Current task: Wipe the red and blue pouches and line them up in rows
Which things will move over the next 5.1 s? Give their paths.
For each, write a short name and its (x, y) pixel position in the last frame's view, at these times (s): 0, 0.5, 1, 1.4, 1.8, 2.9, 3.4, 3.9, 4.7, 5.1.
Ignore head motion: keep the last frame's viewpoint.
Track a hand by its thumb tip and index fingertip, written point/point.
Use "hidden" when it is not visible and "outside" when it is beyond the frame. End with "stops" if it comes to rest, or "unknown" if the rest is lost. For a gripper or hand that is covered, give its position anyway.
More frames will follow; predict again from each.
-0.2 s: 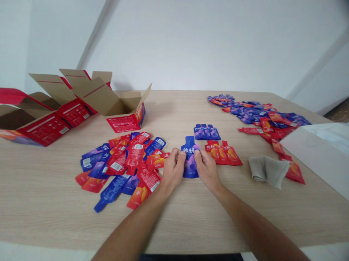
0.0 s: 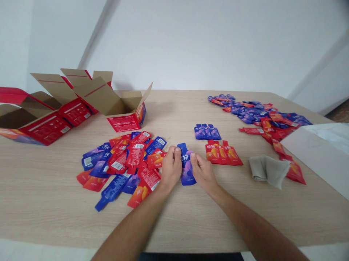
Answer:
blue pouch: (187, 166) (186, 168) (189, 170) (195, 161) (185, 153) (192, 130) stops
left hand: (179, 149)/(180, 157) (178, 146)/(179, 155) (183, 147)/(184, 156) (190, 155)/(189, 164) (180, 148)/(180, 156) (181, 150)/(184, 155) (181, 151)/(185, 155) (183, 153)/(186, 159) (171, 151)/(176, 149) (156, 150)/(157, 143)
right hand: (192, 154)/(194, 167) (192, 155)/(194, 169) (194, 152)/(191, 164) (201, 147)/(199, 158) (183, 166)/(187, 153) (188, 136)/(194, 136) (189, 137)/(196, 136) (190, 138)/(195, 133) (188, 140)/(190, 137) (185, 154)/(183, 154)

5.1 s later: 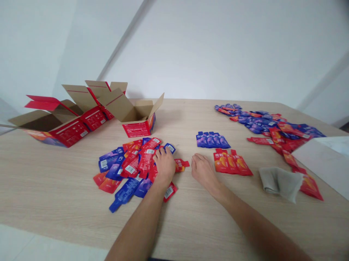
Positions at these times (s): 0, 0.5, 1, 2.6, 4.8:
blue pouch: (168, 149) (174, 153) (193, 156) (203, 166) (192, 156)
left hand: (167, 156)/(167, 149) (168, 155)/(169, 149) (187, 156)/(191, 156) (196, 157)/(198, 170) (188, 154)/(190, 159)
right hand: (194, 161)/(192, 161) (190, 173)/(186, 162) (203, 157)/(197, 157) (212, 154)/(207, 162) (192, 166)/(196, 161)

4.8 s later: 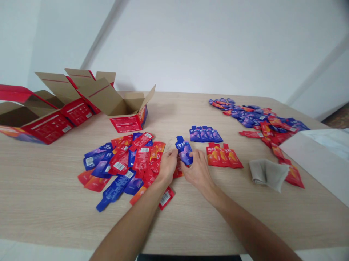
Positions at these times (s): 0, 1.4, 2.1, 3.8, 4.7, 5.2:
blue pouch: (184, 152) (188, 134) stops
red pouch: (178, 171) (178, 171) (181, 169) (191, 163) (208, 154) (212, 155)
left hand: (180, 150)/(183, 154) (180, 153)/(184, 156) (177, 170)/(181, 162) (185, 151)/(184, 162) (206, 155)/(206, 153) (203, 158)/(204, 155)
right hand: (184, 161)/(189, 156) (185, 139)/(191, 136) (189, 164)/(186, 164) (196, 154)/(195, 158) (221, 154)/(217, 149) unknown

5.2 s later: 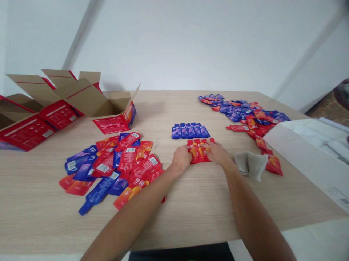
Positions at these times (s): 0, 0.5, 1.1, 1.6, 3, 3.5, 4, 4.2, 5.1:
red pouch: (193, 152) (191, 150) (180, 149) stops
red pouch: (162, 190) (162, 190) (154, 190) (155, 190) (164, 164) (171, 157) (177, 152) (176, 150) (181, 152)
left hand: (189, 155)/(190, 152) (196, 163)/(195, 154) (165, 165)/(162, 162) (160, 165)/(160, 163) (168, 151)/(170, 160) (174, 156)/(175, 160) (176, 156)/(176, 154) (176, 153)/(176, 151) (185, 163)/(183, 156)

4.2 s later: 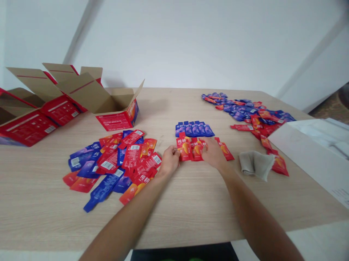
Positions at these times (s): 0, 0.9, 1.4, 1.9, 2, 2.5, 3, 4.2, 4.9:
red pouch: (149, 165) (149, 165) (149, 165) (137, 170) (136, 170) (156, 159) (176, 153) (174, 151) (188, 160)
left hand: (181, 151)/(181, 149) (190, 161)/(188, 154) (187, 160)/(188, 155) (160, 161)/(163, 156) (159, 162)/(161, 156) (162, 159)/(171, 148) (175, 157)/(182, 156) (181, 161)/(181, 150) (184, 165)/(183, 166)
right hand: (205, 147)/(199, 139) (194, 161)/(189, 147) (197, 161)/(188, 150) (182, 167)/(176, 157) (183, 167)/(175, 159) (189, 167)/(178, 161) (186, 147)/(178, 152) (182, 151)/(180, 154) (193, 143)/(190, 146)

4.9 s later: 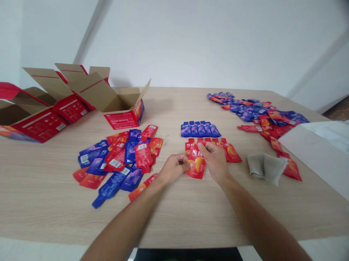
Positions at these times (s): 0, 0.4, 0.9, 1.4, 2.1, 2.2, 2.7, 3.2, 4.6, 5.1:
red pouch: (196, 161) (183, 148) (183, 150) stops
red pouch: (143, 156) (143, 156) (143, 156) (143, 156) (143, 156) (141, 157) (151, 158) (152, 157) (181, 161) (182, 178)
left hand: (191, 166)/(189, 167) (180, 153)/(179, 155) (179, 153)/(183, 149) (181, 154)/(186, 153) (169, 155)/(172, 150) (164, 154)/(165, 147) (156, 155)/(157, 147) (151, 145)/(152, 137) (178, 148)/(175, 150) (184, 152)/(181, 160)
right hand: (200, 143)/(197, 147) (200, 152)/(196, 144) (195, 162)/(190, 152) (196, 161)/(191, 153) (192, 165)/(185, 153) (188, 164)/(182, 155) (186, 164)/(180, 157) (187, 161)/(181, 155) (194, 150)/(193, 153) (186, 156)/(189, 165)

